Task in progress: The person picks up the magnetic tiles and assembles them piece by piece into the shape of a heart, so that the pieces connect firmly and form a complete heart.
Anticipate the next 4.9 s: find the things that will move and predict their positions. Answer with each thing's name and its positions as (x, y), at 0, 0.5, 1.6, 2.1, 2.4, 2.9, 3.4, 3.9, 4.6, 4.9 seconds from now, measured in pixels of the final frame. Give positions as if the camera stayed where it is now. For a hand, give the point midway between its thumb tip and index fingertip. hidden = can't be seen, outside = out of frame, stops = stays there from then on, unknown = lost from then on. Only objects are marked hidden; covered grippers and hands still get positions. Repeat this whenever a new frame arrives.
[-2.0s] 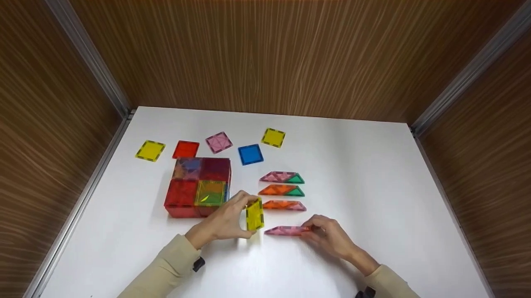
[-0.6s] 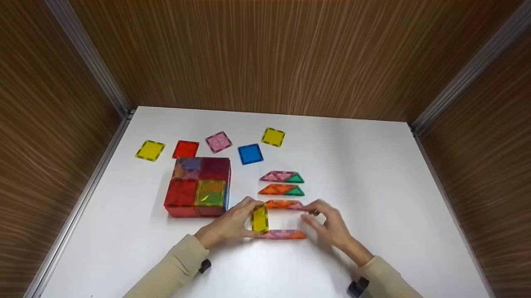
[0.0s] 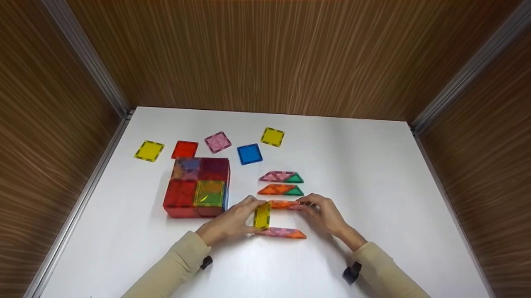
orange trapezoid of tiles with pink end: (283, 204) (283, 203) (289, 194) stops
yellow square tile: (272, 137) (272, 137) (272, 137) (272, 137) (273, 136) (285, 144) (294, 150) (302, 156) (318, 167) (302, 190)
right hand: (302, 204) (302, 203) (289, 151) (282, 151) (284, 152) (294, 161) (299, 156) (305, 159) (320, 171) (305, 196)

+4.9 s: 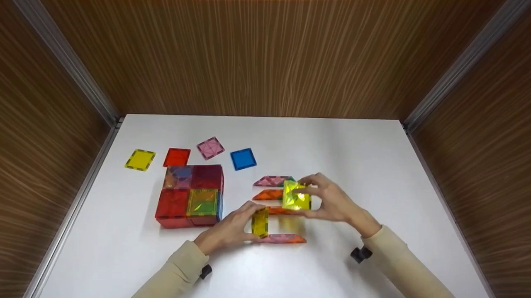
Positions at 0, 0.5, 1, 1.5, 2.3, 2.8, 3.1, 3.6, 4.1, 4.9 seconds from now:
yellow square tile: (297, 195) (282, 219) stops
blue square tile: (243, 159) (243, 159) (243, 159) (243, 159) (243, 159) (253, 160) (278, 158) (290, 161) (288, 162) (317, 172)
right hand: (300, 201) (284, 224) (284, 212) (273, 167) (258, 168) (272, 166) (295, 164) (300, 163) (287, 164) (316, 173)

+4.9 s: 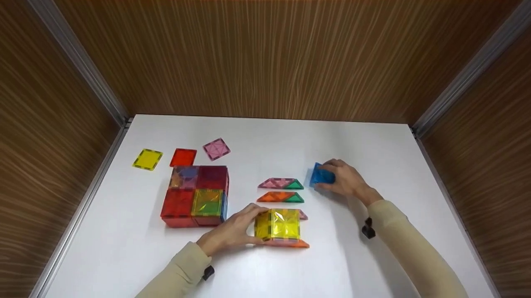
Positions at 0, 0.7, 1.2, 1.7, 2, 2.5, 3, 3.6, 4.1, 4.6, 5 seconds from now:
yellow square tile: (263, 225) (263, 225) (263, 225) (262, 228) (263, 230) (261, 235) (251, 241) (212, 248) (178, 249) (167, 234) (170, 231)
pink and orange trapezoid of tiles: (285, 243) (285, 243) (285, 243) (285, 243) (284, 250) (282, 258) hidden hidden hidden hidden hidden
orange trapezoid of tiles with pink end: (303, 215) (303, 215) hidden hidden hidden (281, 219) (274, 229) (235, 241) (201, 240) (191, 229) (195, 226)
yellow square tile: (285, 223) (285, 223) (285, 223) (285, 223) (285, 231) (283, 240) (273, 251) (235, 260) (204, 259) (188, 248) (191, 244)
blue square tile: (322, 175) (315, 217) (305, 226) (304, 229) (305, 233) (305, 236) (297, 238) (258, 244) (228, 239) (214, 234) (218, 231)
left hand: (274, 223) (274, 222) (274, 223) (271, 227) (272, 228) (272, 222) (265, 231) (228, 244) (195, 245) (175, 231) (181, 225)
right hand: (321, 176) (317, 213) (306, 224) (310, 216) (306, 221) (304, 225) (293, 231) (254, 241) (225, 236) (218, 226) (222, 221)

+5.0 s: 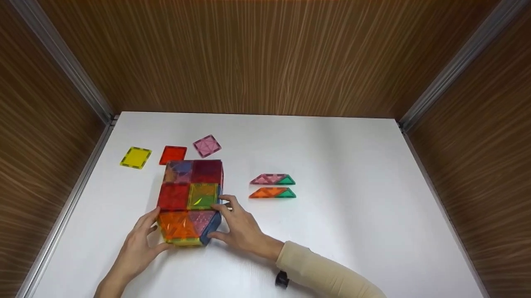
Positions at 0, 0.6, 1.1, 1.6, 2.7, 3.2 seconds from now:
yellow square tile: (162, 230) (178, 222) stops
orange trapezoid of tiles with pink end: (187, 223) (202, 215) stops
yellow square tile: (183, 242) (198, 232) stops
blue square tile: (211, 228) (224, 221) stops
multicolored box of tiles: (191, 185) (207, 178) stops
red square tile: (173, 155) (173, 155) (173, 155) (173, 155) (161, 173) (157, 180)
left hand: (173, 223) (187, 213) (173, 188) (180, 165) (173, 169) (165, 177)
right hand: (214, 218) (228, 210) (230, 209) stops

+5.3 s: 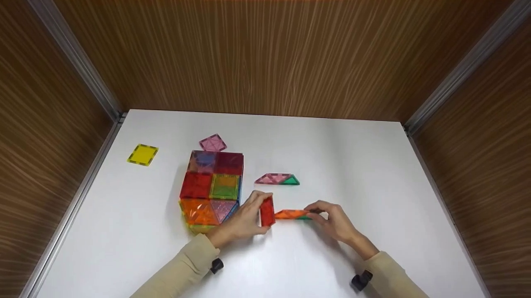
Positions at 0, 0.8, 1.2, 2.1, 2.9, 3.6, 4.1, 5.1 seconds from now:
red square tile: (267, 211) (267, 212) (268, 213) (267, 213) (272, 212) (276, 211) stops
orange and green trapezoid of tiles: (293, 214) (290, 222) (288, 227) (291, 227) (291, 227) (295, 225) stops
pink and green trapezoid of tiles: (277, 179) (277, 179) (277, 179) (280, 183) (292, 201) (297, 200) stops
left hand: (276, 208) (275, 210) (277, 211) (277, 210) (282, 211) (285, 208) (284, 203) (194, 139)
right hand: (309, 212) (305, 218) (304, 222) (294, 180) (302, 198) (310, 198) (313, 195) (314, 196)

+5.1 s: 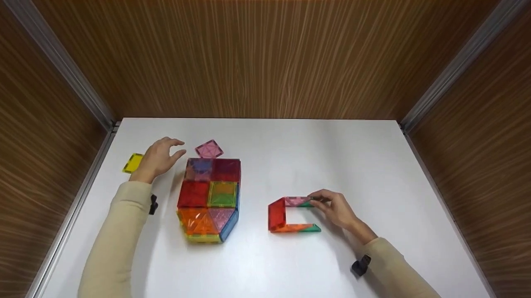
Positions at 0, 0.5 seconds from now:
left hand: (189, 147) (204, 143)

